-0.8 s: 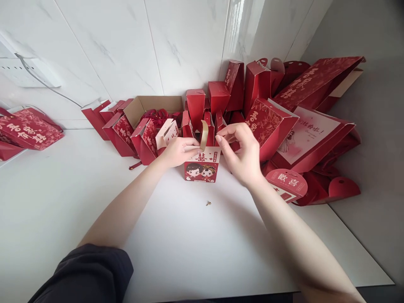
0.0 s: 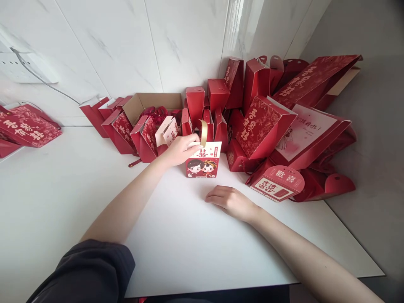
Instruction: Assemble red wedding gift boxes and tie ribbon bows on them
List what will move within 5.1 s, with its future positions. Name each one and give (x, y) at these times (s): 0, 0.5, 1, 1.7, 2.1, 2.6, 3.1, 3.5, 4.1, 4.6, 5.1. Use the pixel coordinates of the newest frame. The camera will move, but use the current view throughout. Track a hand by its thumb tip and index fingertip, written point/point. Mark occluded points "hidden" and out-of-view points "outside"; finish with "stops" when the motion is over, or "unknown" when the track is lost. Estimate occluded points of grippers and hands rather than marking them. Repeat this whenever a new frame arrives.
red gift box with cartoon couple: (203, 162) (202, 165) (202, 165) (203, 166) (204, 167) (203, 167) (203, 172) (198, 170) (203, 170) stops
gold ribbon handle strip: (204, 132) (204, 130) (207, 132) (204, 133) (203, 134) (203, 136) (202, 137) (223, 137) (226, 142) (229, 142) (232, 143)
left hand: (201, 147)/(196, 149) (201, 147)/(197, 150) (202, 148)/(198, 152) (202, 151)/(198, 154) (203, 153)/(206, 152) (207, 153)/(208, 153) (202, 158)/(203, 156) (203, 149)/(202, 143) (202, 151)/(197, 160) (204, 150)/(198, 159) (209, 151)/(211, 156)
right hand: (214, 201)/(205, 205) (205, 150)/(207, 150) (205, 152)/(207, 153) (208, 153)/(205, 153) (208, 151)/(212, 147) (213, 145)/(211, 149) (207, 156)/(204, 156) (209, 154)/(209, 156) (211, 156)/(210, 157) (209, 153)/(209, 154) (213, 153)/(213, 159)

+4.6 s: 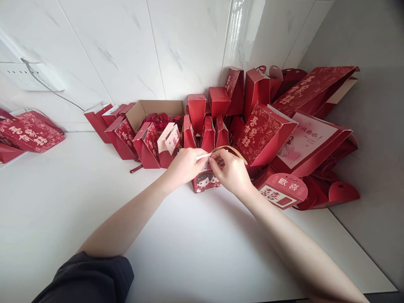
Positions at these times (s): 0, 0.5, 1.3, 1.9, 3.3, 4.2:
gold ribbon handle strip: (231, 149) (235, 150) (227, 149) (221, 151) (217, 143) (212, 147)
left hand: (207, 157)/(200, 166) (211, 158)/(213, 162) (209, 155)/(211, 158) (209, 156)/(212, 158) (204, 152)/(206, 158) (205, 154)/(205, 161)
right hand: (212, 160)/(212, 161) (215, 160)/(216, 166) (233, 160)/(226, 166) (227, 158)/(226, 161) (225, 141)/(235, 155) (213, 153)/(213, 154)

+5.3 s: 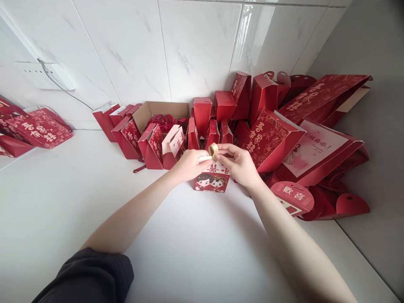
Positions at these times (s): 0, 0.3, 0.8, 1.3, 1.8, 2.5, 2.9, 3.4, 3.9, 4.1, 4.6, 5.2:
left hand: (215, 162)/(212, 166) (215, 162)/(215, 165) (216, 162)/(213, 168) (216, 163)/(207, 168) (215, 159)/(208, 165) (212, 157)/(207, 165) (213, 157)/(207, 164) (213, 157)/(207, 165) (214, 157)/(209, 166) (214, 158)/(210, 166) (217, 161)/(216, 158) (211, 159)/(213, 161)
right hand: (217, 157)/(214, 147) (218, 154)/(213, 149) (218, 152)/(217, 156) (218, 157)/(219, 160) (219, 155)/(220, 160) (218, 160)/(217, 156) (219, 157)/(217, 156) (218, 158)/(217, 157) (219, 160)/(215, 157) (218, 160)/(217, 157) (219, 160)/(216, 157) (218, 159)/(222, 157)

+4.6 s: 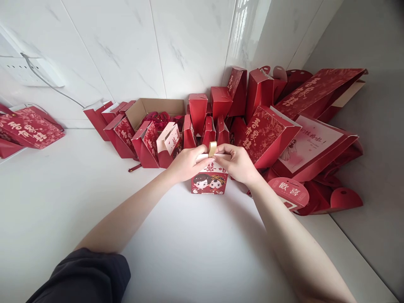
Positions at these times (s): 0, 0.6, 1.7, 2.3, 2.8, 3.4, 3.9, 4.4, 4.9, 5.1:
gold ribbon handle strip: (213, 149) (212, 148) (204, 151) (204, 149) (210, 147) (208, 147) (207, 147) (206, 143) (209, 147) (208, 149)
left hand: (213, 159)/(212, 155) (206, 157)/(208, 159) (207, 161)/(202, 165) (210, 161)/(210, 160) (211, 161)/(210, 161) (211, 161)/(204, 166) (208, 158)/(201, 164) (205, 153)/(194, 160) (204, 155)/(198, 163) (202, 155)/(198, 161)
right hand: (214, 158)/(212, 155) (214, 157)/(218, 155) (209, 158)/(210, 160) (214, 151)/(209, 154) (219, 146)/(208, 141) (215, 150)/(206, 142) (214, 155)/(214, 154) (210, 156)/(212, 158) (210, 159)/(212, 161) (212, 158)/(212, 162)

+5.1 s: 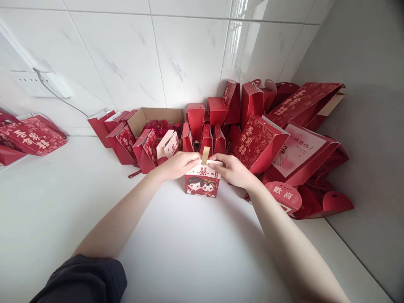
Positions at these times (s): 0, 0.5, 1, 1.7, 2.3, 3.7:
red gift box with cartoon couple: (203, 181) (193, 182) (194, 181) (204, 182) (205, 180) (202, 171)
gold ribbon handle strip: (205, 155) (193, 163) (194, 154) (205, 154) (206, 155) (204, 143)
left hand: (200, 161)/(197, 167) (198, 155)/(206, 155) (195, 162)/(184, 169) (208, 167)/(209, 165) (204, 161)/(205, 163) (197, 167)/(200, 161)
right hand: (210, 164)/(210, 168) (208, 178)/(197, 176) (210, 166)/(199, 162) (212, 162)/(203, 152) (213, 159)/(213, 157) (212, 165)/(205, 163)

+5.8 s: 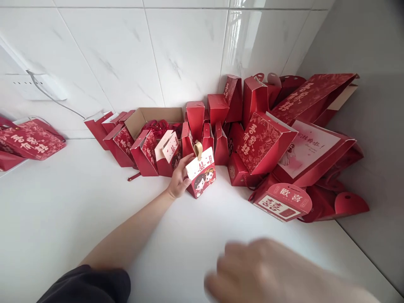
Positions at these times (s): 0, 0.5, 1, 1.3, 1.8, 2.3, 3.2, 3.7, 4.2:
red gift box with cartoon couple: (201, 174) (201, 168) (201, 186) (200, 189) (199, 188) (200, 189) (201, 190) (203, 190) (203, 193)
gold ribbon handle strip: (198, 151) (198, 143) (203, 159) (205, 163) (200, 156) (202, 157) (203, 159) (204, 160) (205, 161)
left hand: (190, 180)/(193, 157) (185, 166)/(186, 158) (180, 164)/(189, 167) (197, 167)/(200, 165) (200, 160)/(186, 171) (202, 161)/(194, 173) (201, 172)/(192, 177) (201, 170)/(195, 178) (202, 172)/(192, 180)

